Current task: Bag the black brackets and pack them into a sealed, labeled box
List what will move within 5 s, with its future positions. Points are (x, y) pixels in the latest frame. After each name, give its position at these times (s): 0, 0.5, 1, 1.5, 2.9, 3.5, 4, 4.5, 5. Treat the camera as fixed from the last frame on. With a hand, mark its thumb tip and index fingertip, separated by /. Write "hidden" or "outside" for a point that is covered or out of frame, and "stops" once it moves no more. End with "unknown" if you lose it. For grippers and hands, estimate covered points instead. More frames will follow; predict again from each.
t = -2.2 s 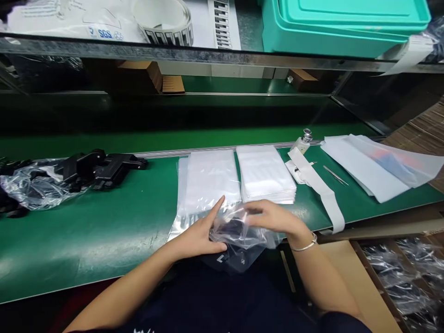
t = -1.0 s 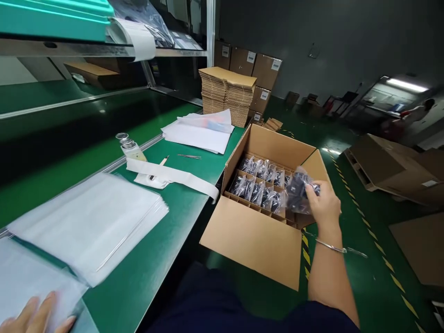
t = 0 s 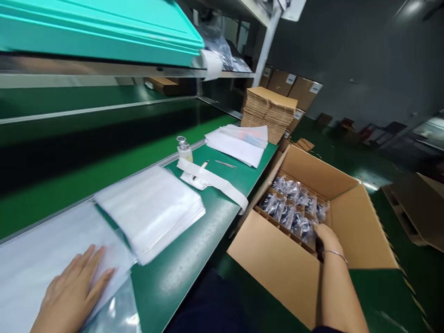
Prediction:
blank white backing strip: (214, 180) (211, 182) outside outside hidden hidden hidden hidden hidden
short strip of black-and-white labels: outside outside outside outside outside outside hidden (34, 113) (59, 157)
left hand: (103, 272)/(101, 245) (149, 283)/(160, 265) outside unknown
right hand: (315, 221)/(316, 226) (214, 188)/(216, 188) (149, 304)/(162, 291) (93, 328)/(128, 290) unknown

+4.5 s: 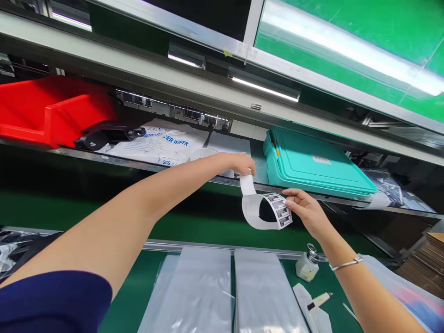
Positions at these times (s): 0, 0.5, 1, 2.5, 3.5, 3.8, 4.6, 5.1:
short strip of black-and-white labels: (269, 213) (265, 238) (296, 268) (292, 270) (231, 315) (244, 293) (239, 314) outside
left hand: (247, 173)/(253, 177) (257, 171)/(256, 172) (270, 202)/(269, 203) (239, 135)/(239, 138) (251, 294)/(245, 311) (233, 295)/(234, 329) (244, 308)/(247, 318) (249, 314)/(253, 325)
right hand: (284, 199)/(282, 193) (272, 211)/(268, 200) (269, 205)/(269, 212) (315, 215)/(313, 219) (250, 296)/(249, 287) (269, 300)/(263, 292) (264, 294)/(258, 293) (257, 275)/(260, 291)

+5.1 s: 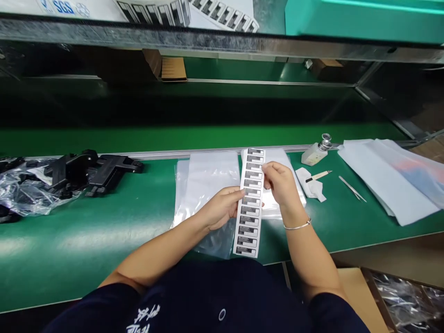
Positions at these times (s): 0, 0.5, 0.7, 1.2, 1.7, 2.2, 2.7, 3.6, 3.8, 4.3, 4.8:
short strip of black-and-white labels: (250, 202) (255, 190) (274, 175) (246, 204) (258, 200) (270, 204) (275, 205) (289, 204) (297, 199) (318, 215) (320, 202)
small white wiping cloth: (311, 185) (311, 185) (311, 185) (311, 185) (311, 185) (311, 185) (311, 185) (313, 181) (325, 181) (336, 186) (336, 186)
cream utility knife: (318, 176) (318, 176) (318, 176) (318, 176) (318, 176) (318, 176) (318, 176) (318, 176) (333, 174) (342, 177) (342, 177)
left hand: (253, 191)/(258, 196) (254, 203)/(258, 204) (245, 202)/(254, 201) (227, 181)/(242, 185) (256, 180)/(264, 176) (274, 185)/(277, 177) (277, 203)/(279, 205) (299, 201)/(293, 190) (304, 202)/(297, 190) (301, 208)/(308, 211) (308, 192)/(318, 191)
right hand: (262, 164)/(265, 175) (269, 157)/(270, 167) (288, 172)/(281, 178) (278, 210)/(269, 207) (283, 212)/(275, 208) (291, 219)/(280, 215) (274, 231)/(271, 234) (318, 194)/(309, 184) (329, 193)/(320, 186) (358, 213)/(353, 204) (318, 223)/(324, 216)

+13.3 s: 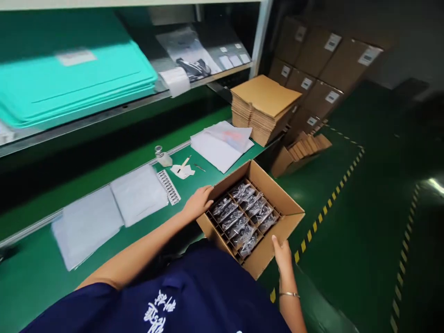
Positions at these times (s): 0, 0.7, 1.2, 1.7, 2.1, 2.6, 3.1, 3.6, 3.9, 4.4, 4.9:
open cardboard box with dividers: (246, 217) (245, 208) (243, 203) (236, 201) (236, 202) (235, 202) (238, 204) (241, 204) (243, 206) stops
left hand: (211, 201)/(213, 189) (221, 184)/(217, 187) (220, 183)/(217, 186) (219, 181)/(214, 184) (219, 181)/(215, 184) (213, 185)/(213, 184) stops
right hand: (274, 236)/(276, 237) (279, 233)/(280, 230) (236, 201)/(237, 199) (237, 197)/(235, 192) (224, 208)/(220, 201) (237, 224)/(235, 217) (213, 232)/(217, 220) (205, 226)/(213, 214) (204, 226)/(212, 214) (210, 233)/(221, 223) (221, 249)/(232, 241)

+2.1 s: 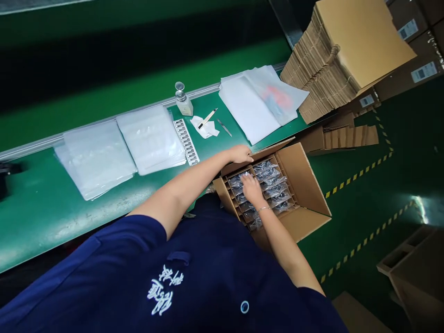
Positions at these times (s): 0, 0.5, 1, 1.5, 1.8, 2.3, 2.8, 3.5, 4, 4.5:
right hand: (246, 187)/(241, 178) (258, 209)/(256, 200) (231, 209)/(235, 196) (222, 198)/(231, 188) (221, 198)/(231, 188) (226, 207)/(238, 199) (234, 223)/(245, 217) (236, 233)/(245, 227) (217, 196)/(227, 188) (219, 192)/(231, 184)

